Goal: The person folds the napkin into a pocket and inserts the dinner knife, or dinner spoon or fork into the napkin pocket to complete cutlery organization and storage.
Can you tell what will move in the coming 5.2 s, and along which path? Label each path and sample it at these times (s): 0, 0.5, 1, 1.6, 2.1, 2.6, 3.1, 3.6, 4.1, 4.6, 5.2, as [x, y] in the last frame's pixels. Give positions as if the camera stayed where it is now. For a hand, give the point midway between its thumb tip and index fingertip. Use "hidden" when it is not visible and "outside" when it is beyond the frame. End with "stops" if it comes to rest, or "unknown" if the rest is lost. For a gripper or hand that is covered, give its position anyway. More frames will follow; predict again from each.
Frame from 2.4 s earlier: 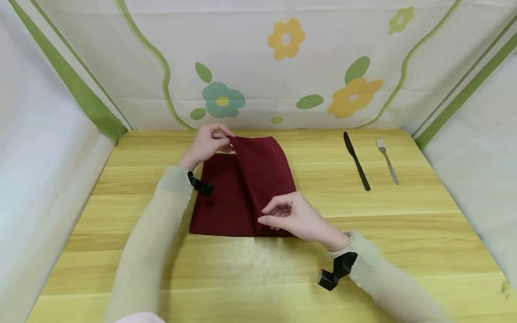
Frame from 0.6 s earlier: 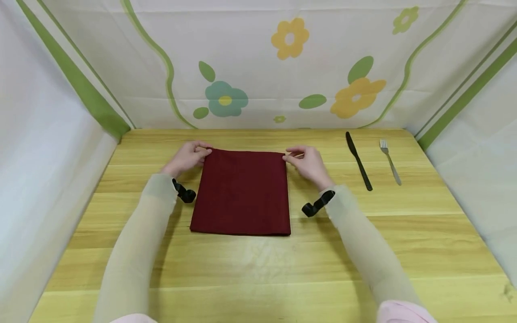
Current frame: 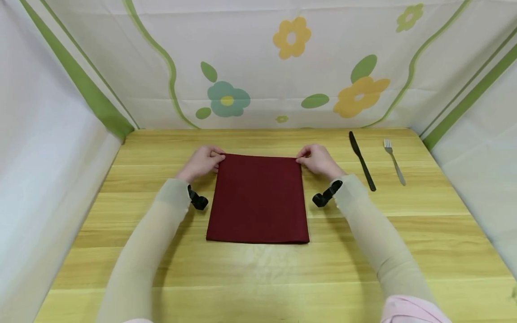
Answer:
dark red cloth napkin: [258, 196] [258, 197] [263, 183] stops
left hand: [223, 156] [220, 158] [222, 150] [221, 184] [220, 206] [221, 207] [225, 224] [224, 226] [224, 227] [225, 223] [219, 225]
right hand: [297, 160] [295, 160] [296, 146] [307, 177] [311, 211] [313, 212] [312, 218] [313, 219] [311, 222] stops

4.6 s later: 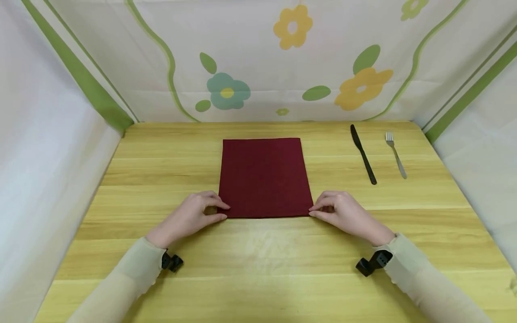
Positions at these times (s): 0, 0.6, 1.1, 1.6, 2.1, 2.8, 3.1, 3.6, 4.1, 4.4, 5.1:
left hand: [226, 216] [220, 218] [221, 217] [223, 204] [224, 198] [218, 141] [222, 136] [225, 140] [226, 144] [227, 144] [222, 150]
right hand: [312, 216] [312, 218] [312, 218] [312, 208] [313, 211] [313, 208] [311, 207] [310, 208] [312, 211] [312, 213] [319, 204]

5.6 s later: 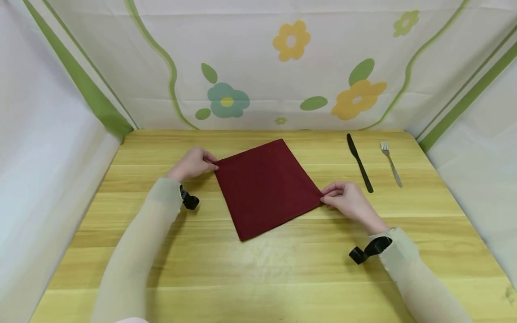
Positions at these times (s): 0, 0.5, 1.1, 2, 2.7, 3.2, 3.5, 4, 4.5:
left hand: [216, 165] [214, 181] [214, 204] [229, 227] [230, 224] [225, 171] [230, 145] [234, 144] [235, 142]
right hand: [324, 198] [327, 184] [323, 167] [307, 147] [305, 142] [308, 150] [312, 172] [319, 203] [321, 199]

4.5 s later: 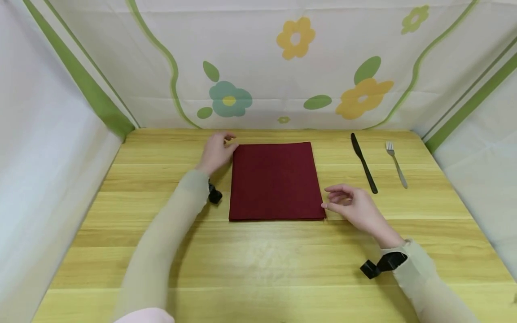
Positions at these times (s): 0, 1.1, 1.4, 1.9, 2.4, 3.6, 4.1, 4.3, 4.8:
left hand: [237, 142] [258, 195] [292, 198] [318, 217] [319, 212] [272, 163] [245, 144] [239, 142] [235, 142]
right hand: [325, 200] [327, 204] [330, 211] [328, 214] [328, 214] [324, 214] stops

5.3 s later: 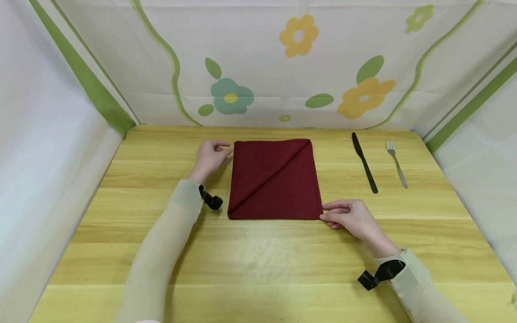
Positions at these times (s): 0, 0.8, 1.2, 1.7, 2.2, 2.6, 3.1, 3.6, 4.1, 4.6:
left hand: [231, 148] [228, 209] [229, 216] [227, 221] [225, 221] [229, 211] [234, 178] [246, 159] [246, 160] unknown
right hand: [324, 212] [319, 142] [309, 137] [306, 141] [305, 141] [307, 158] [323, 209] [322, 216] stops

